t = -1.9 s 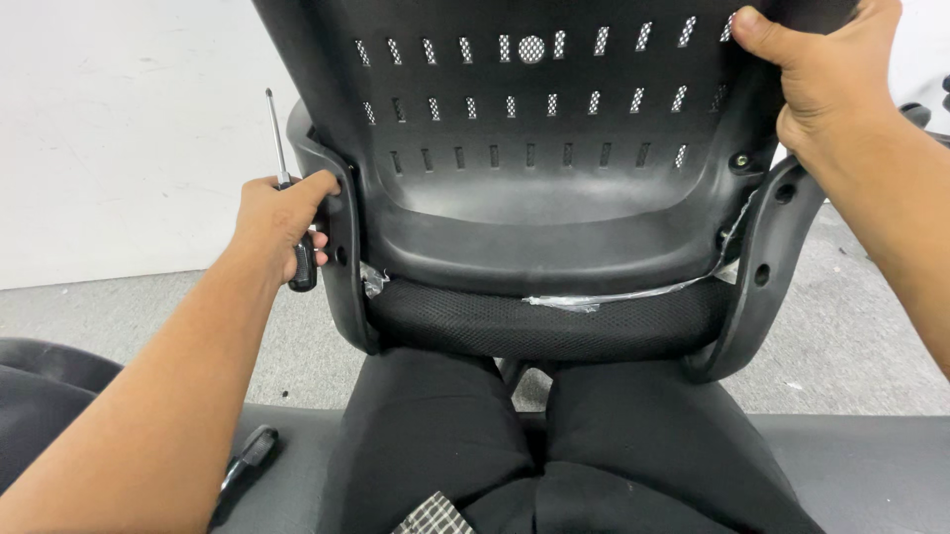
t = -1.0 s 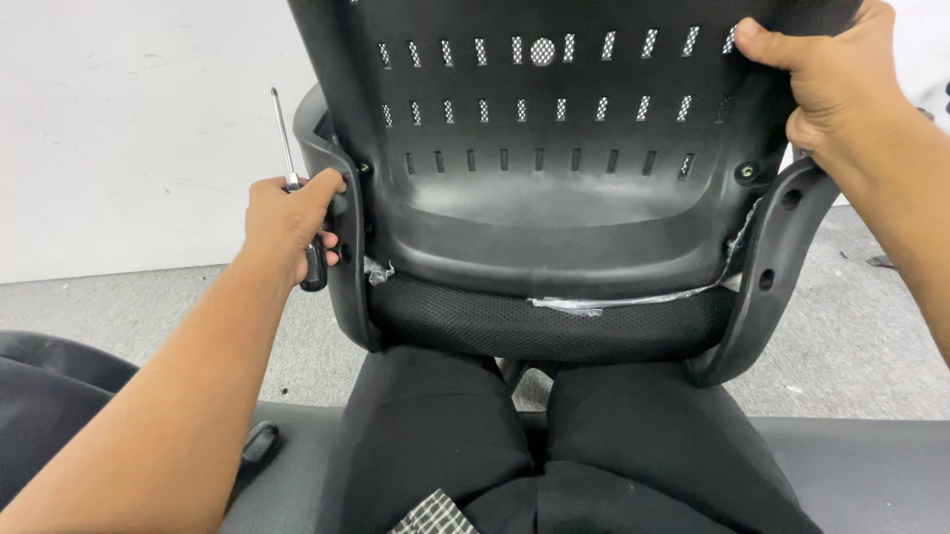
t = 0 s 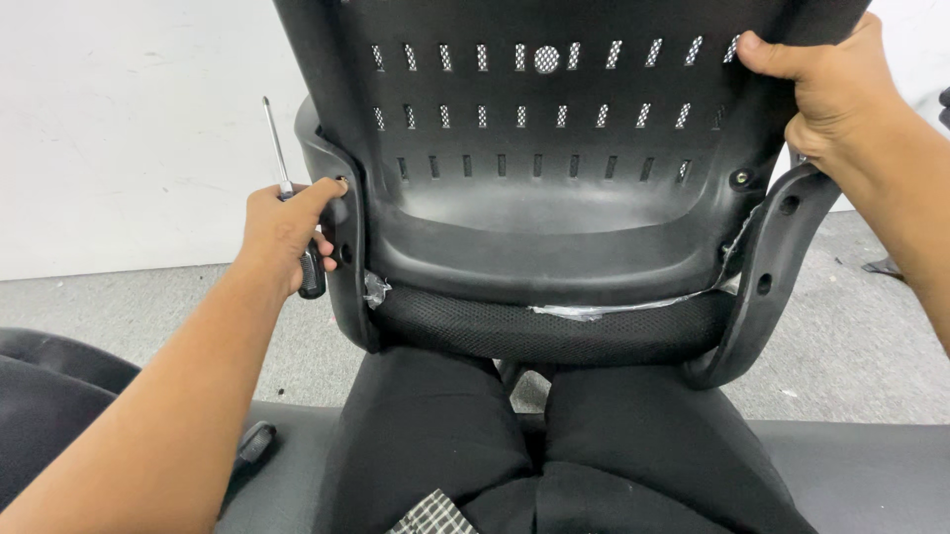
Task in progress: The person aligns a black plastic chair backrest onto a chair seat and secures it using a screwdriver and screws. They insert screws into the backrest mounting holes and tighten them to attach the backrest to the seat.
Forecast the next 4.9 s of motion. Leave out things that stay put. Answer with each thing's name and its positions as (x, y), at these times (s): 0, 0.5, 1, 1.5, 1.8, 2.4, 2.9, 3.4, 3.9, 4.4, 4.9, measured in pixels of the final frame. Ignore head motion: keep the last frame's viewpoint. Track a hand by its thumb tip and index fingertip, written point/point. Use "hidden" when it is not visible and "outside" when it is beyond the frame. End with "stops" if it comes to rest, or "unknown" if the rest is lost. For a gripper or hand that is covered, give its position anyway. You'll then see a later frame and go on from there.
black-handled screwdriver: (289, 200) (278, 195) (238, 96) (269, 88) (271, 93) (280, 83) (289, 91) (295, 101) (300, 97) (448, 168) (479, 224)
black slotted chair backrest: (546, 77) (555, 77) (555, 76) (554, 75) (555, 74) (559, 80) (566, 83) (567, 81) (575, 79) (571, 72) (582, 77)
small brass screw: (341, 184) (339, 182) (311, 193) stops
left hand: (342, 183)/(327, 201) (335, 181)/(315, 182) (240, 35)/(262, 87) (236, 9)/(272, 88) (229, 10)/(273, 91) (243, 14)/(297, 53) (250, 18)/(304, 51) (252, 27)/(303, 65) (241, 26)/(314, 60) (202, 9)/(330, 27) (340, 94)/(332, 47)
right hand: (737, 45)/(759, 1) (748, 51)/outside (747, 50)/outside (749, 50)/outside (758, 46)/(773, 8) (741, 94)/(852, 44) (498, 176)/(512, 121) (345, 172)/(355, 125) (364, 160)/(374, 134) (501, 226)/(507, 204) (540, 266)/(542, 245)

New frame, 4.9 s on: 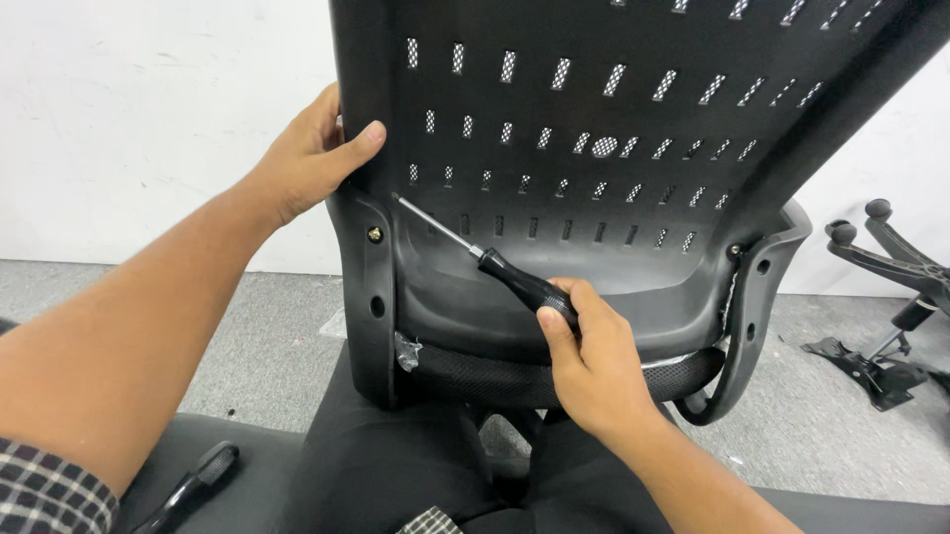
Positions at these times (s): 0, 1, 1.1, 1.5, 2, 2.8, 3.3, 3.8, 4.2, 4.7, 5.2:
black-handled screwdriver: (493, 264) (514, 291) (518, 299) (546, 324) (536, 321) (510, 336) (492, 327) (472, 353) (481, 352) (481, 352) (474, 360)
black slotted chair backrest: (598, 150) (618, 145) (623, 145) (638, 146) (640, 147) (632, 143) (629, 143) stops
black chair seat with armrests: (546, 380) (556, 374) (559, 377) (567, 380) (570, 380) (574, 375) (574, 370) (577, 373) stops
small brass screw: (374, 234) (374, 234) (374, 234) (433, 257) (432, 262) (425, 263) stops
left hand: (383, 129)/(378, 86) (394, 103)/(385, 137) (403, 107)/(389, 139) (431, 126)/(404, 154) (433, 127)/(404, 175) (439, 130)/(406, 181) (437, 133)/(405, 184) stops
right hand: (546, 310)/(547, 291) (580, 334)/(583, 306) (582, 343)/(587, 314) (619, 380)/(623, 346) (602, 382)/(612, 345) (553, 421)/(545, 347) (510, 366)/(521, 376) (464, 395)/(473, 414) (494, 381)/(473, 393) (478, 401)/(481, 386) (457, 436)/(489, 340)

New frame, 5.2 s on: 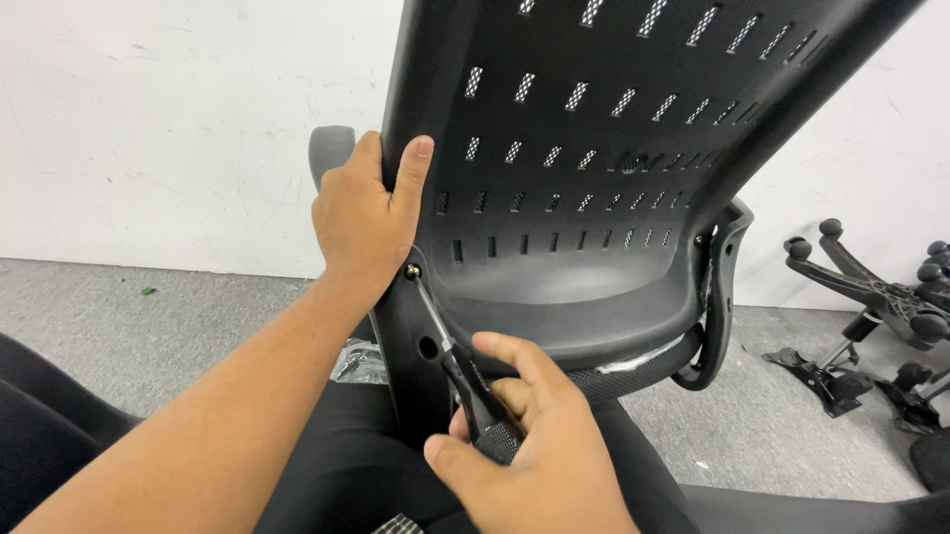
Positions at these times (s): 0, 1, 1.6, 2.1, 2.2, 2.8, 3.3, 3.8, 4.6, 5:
black-handled screwdriver: (459, 365) (464, 362) (471, 352) (474, 350) (468, 348) (466, 352) (470, 343) stops
right hand: (439, 441)/(473, 346) (461, 430)/(478, 354) (489, 383)/(478, 375) (492, 420)/(487, 346) (476, 394)/(479, 327) (488, 427)/(484, 333) (492, 359)/(470, 372) (489, 423)/(488, 329) (478, 388)/(466, 402) (480, 419)/(486, 339)

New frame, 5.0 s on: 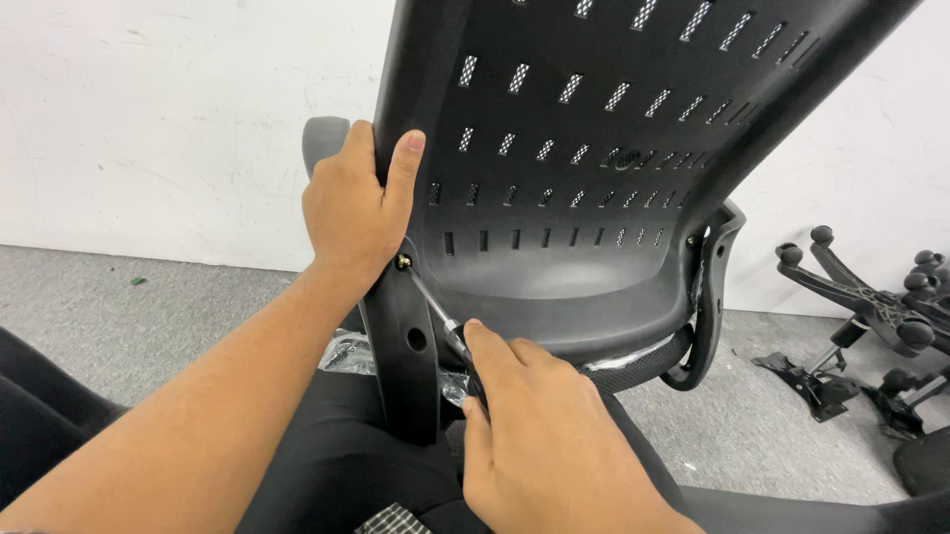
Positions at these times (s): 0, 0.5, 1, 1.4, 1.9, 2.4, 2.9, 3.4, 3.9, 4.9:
black-handled screwdriver: (462, 340) (450, 345) (472, 343) (470, 342) (495, 341) (505, 348) (560, 345) (592, 358) (587, 352) (566, 377)
black chair seat with armrests: (545, 375) (547, 379) (544, 379) (545, 375) (539, 372) (533, 379) (516, 378) (519, 375) (518, 377) (513, 380)
small brass screw: (402, 261) (404, 260) (406, 261) (407, 260) (413, 269) (425, 274) (451, 292) (478, 293) (471, 294) (467, 292)
left hand: (418, 137)/(385, 172) (419, 137)/(385, 172) (406, 243)/(400, 187) (381, 269)/(389, 189) (395, 281)/(392, 183) (396, 310)/(390, 193) (435, 326)/(407, 219) (466, 326)/(427, 214) (467, 325)/(420, 216) (410, 333)/(408, 224)
right hand: (475, 415)/(483, 335) (460, 362)/(457, 394) (492, 417)/(488, 338) (480, 399)/(487, 337) (535, 356)/(527, 366) (530, 394)/(541, 359) (583, 364)/(614, 356) (644, 404)/(656, 372) (659, 361)/(663, 379) (617, 449)/(624, 404)

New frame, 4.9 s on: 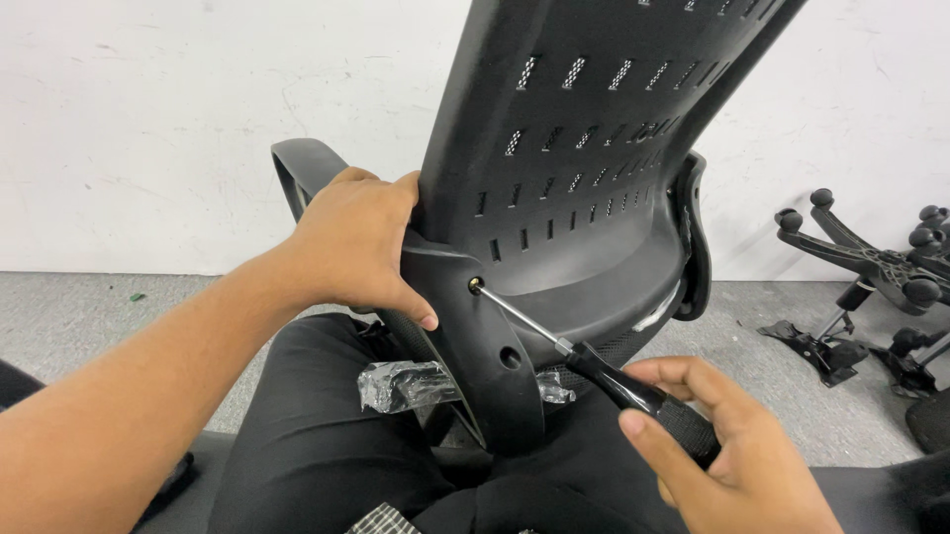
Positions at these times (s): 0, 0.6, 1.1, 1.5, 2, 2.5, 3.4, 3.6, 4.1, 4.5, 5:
black-handled screwdriver: (583, 360) (595, 349) (595, 352) (595, 345) (591, 352) (603, 346) (599, 345) (600, 342) (600, 345) (597, 352) (599, 343)
left hand: (423, 331)/(409, 220) (415, 300)/(408, 246) (414, 299)/(432, 236) (414, 293)/(439, 229) (414, 296)/(427, 224) (421, 295)/(404, 249) (413, 297)/(393, 247) (415, 297)/(392, 243) (413, 303)/(390, 251) (416, 303)/(385, 263) (443, 295)/(414, 236)
right hand: (642, 429)/(645, 383) (678, 403)/(673, 364) (680, 402)/(672, 357) (686, 392)/(670, 360) (627, 418)/(634, 363) (665, 417)/(670, 367) (701, 384)/(683, 364) (690, 400)/(682, 362) (687, 380)/(676, 354) (707, 382)/(681, 363) (699, 386)/(682, 356)

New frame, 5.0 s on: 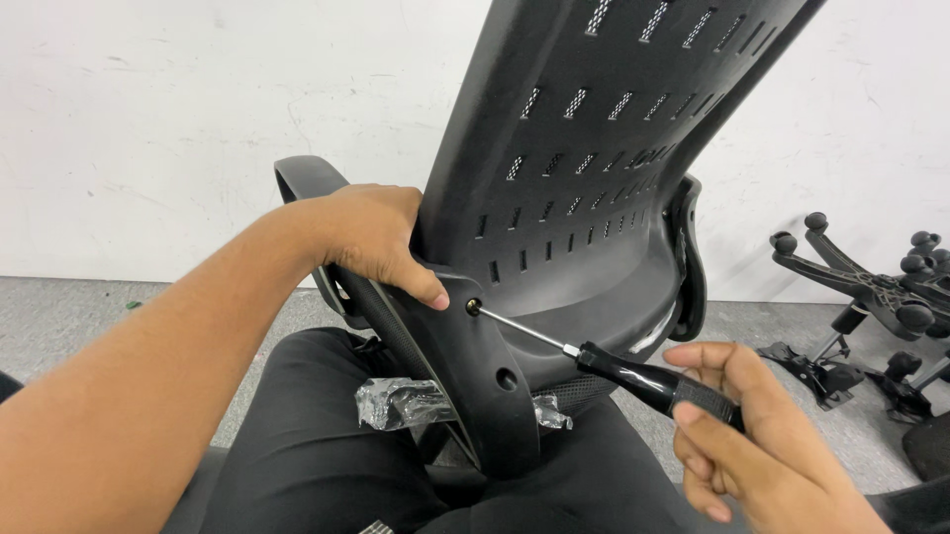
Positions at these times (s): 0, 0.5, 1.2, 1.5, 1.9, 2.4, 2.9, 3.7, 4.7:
left hand: (437, 311)/(409, 251) (451, 315)/(425, 238) (438, 321)/(411, 237) (444, 321)/(410, 239) (443, 327)/(413, 247) (444, 324)/(425, 247) (447, 320)/(436, 248) (448, 314)/(422, 252) (448, 321)/(423, 253)
right hand: (690, 402)/(674, 372) (682, 401)/(661, 371) (675, 418)/(650, 366) (692, 394)/(659, 374) (682, 396)/(660, 360) (676, 421)/(671, 373) (672, 416)/(662, 381) (677, 397)/(668, 374) (672, 369)/(690, 343)

